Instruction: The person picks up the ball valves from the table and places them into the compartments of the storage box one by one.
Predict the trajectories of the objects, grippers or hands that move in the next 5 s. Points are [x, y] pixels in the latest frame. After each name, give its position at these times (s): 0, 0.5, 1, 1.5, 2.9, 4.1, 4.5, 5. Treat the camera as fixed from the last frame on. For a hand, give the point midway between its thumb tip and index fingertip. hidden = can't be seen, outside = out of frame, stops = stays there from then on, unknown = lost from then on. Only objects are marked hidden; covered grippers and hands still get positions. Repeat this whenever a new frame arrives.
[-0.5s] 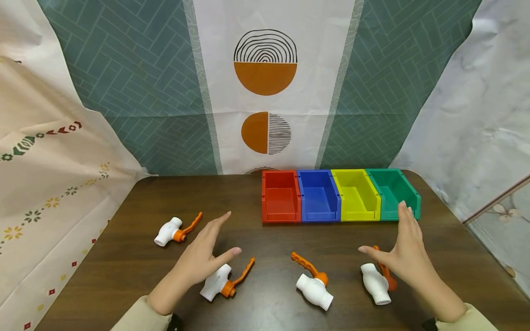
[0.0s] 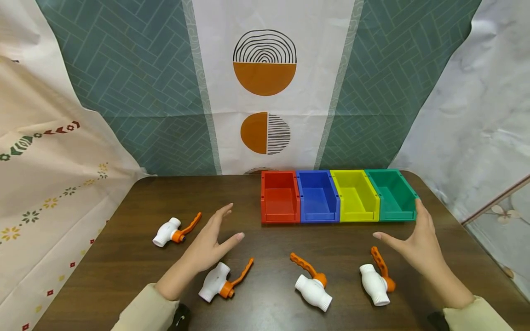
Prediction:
four-color storage box: [338, 196] [338, 196] [338, 196] [338, 196] [338, 199] [332, 199] [328, 200] [320, 201]
white ball valve with orange handle: [219, 284] [219, 284] [225, 280] [231, 273] [240, 263] stops
left hand: [235, 220] [239, 207] [243, 200] [257, 207] [261, 207] [254, 209] [251, 210] [242, 211]
right hand: [397, 215] [417, 207] [431, 204] [427, 201] [416, 209] [409, 210] [407, 212] [399, 212]

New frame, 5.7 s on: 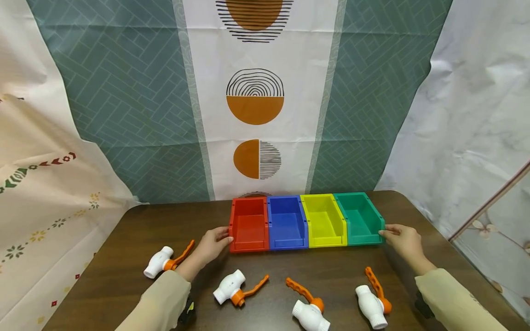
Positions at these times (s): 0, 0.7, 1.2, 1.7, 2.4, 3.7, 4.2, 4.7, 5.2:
four-color storage box: [306, 222] [301, 222] [298, 223] [295, 223] [290, 225] [281, 227] [278, 227] [275, 228] [274, 228]
left hand: [228, 235] [222, 235] [219, 235] [215, 236] [210, 239] [200, 241] [197, 243] [193, 244] [191, 245]
right hand: [381, 230] [376, 230] [372, 230] [370, 231] [364, 233] [356, 235] [353, 235] [350, 237] [349, 238]

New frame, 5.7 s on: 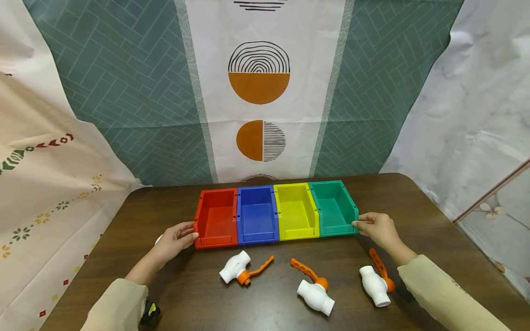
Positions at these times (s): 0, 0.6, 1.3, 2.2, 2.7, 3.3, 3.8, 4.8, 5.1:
white ball valve with orange handle: [159, 239] [159, 239] [159, 239] [159, 239] [159, 239] [159, 239] [184, 246] [177, 247] [177, 246]
left hand: [195, 229] [195, 230] [190, 223] [174, 242] [168, 248] stops

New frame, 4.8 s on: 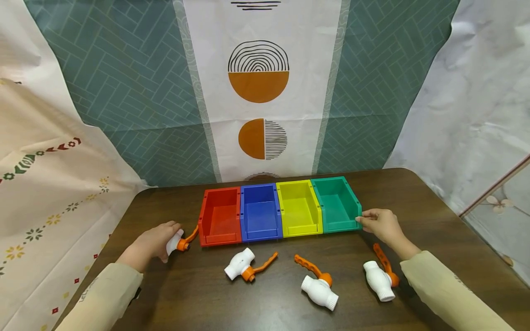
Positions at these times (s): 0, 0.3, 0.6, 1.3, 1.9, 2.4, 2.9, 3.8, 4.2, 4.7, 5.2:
white ball valve with orange handle: [177, 242] [177, 241] [177, 242] [175, 242] [172, 240] [167, 234] [164, 224] [180, 203] [194, 198] [204, 200] [209, 203]
left hand: [170, 246] [170, 245] [169, 246] [169, 247] [167, 247] [161, 241] [159, 229] [176, 208] [189, 202] [198, 205] [204, 208]

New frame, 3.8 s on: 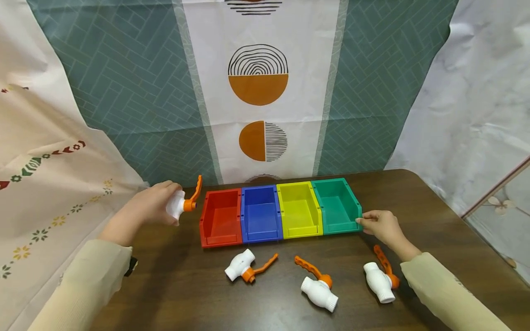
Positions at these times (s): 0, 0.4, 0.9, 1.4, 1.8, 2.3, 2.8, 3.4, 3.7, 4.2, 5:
white ball valve with orange handle: [181, 204] [194, 200] [203, 201] [208, 205] [214, 208] [219, 213] [221, 215] [222, 217] [223, 218] stops
left hand: [177, 209] [190, 203] [199, 206] [205, 209] [210, 212] [214, 217] [216, 220] stops

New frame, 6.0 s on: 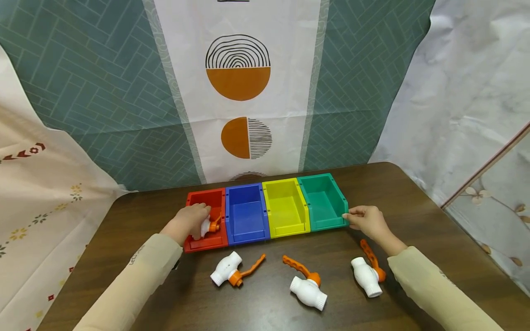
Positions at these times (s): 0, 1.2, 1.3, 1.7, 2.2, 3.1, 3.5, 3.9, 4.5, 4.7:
left hand: [201, 224] [202, 222] [202, 222] [204, 218] [205, 212] [219, 238] [222, 253] [226, 265] [227, 274] [227, 273]

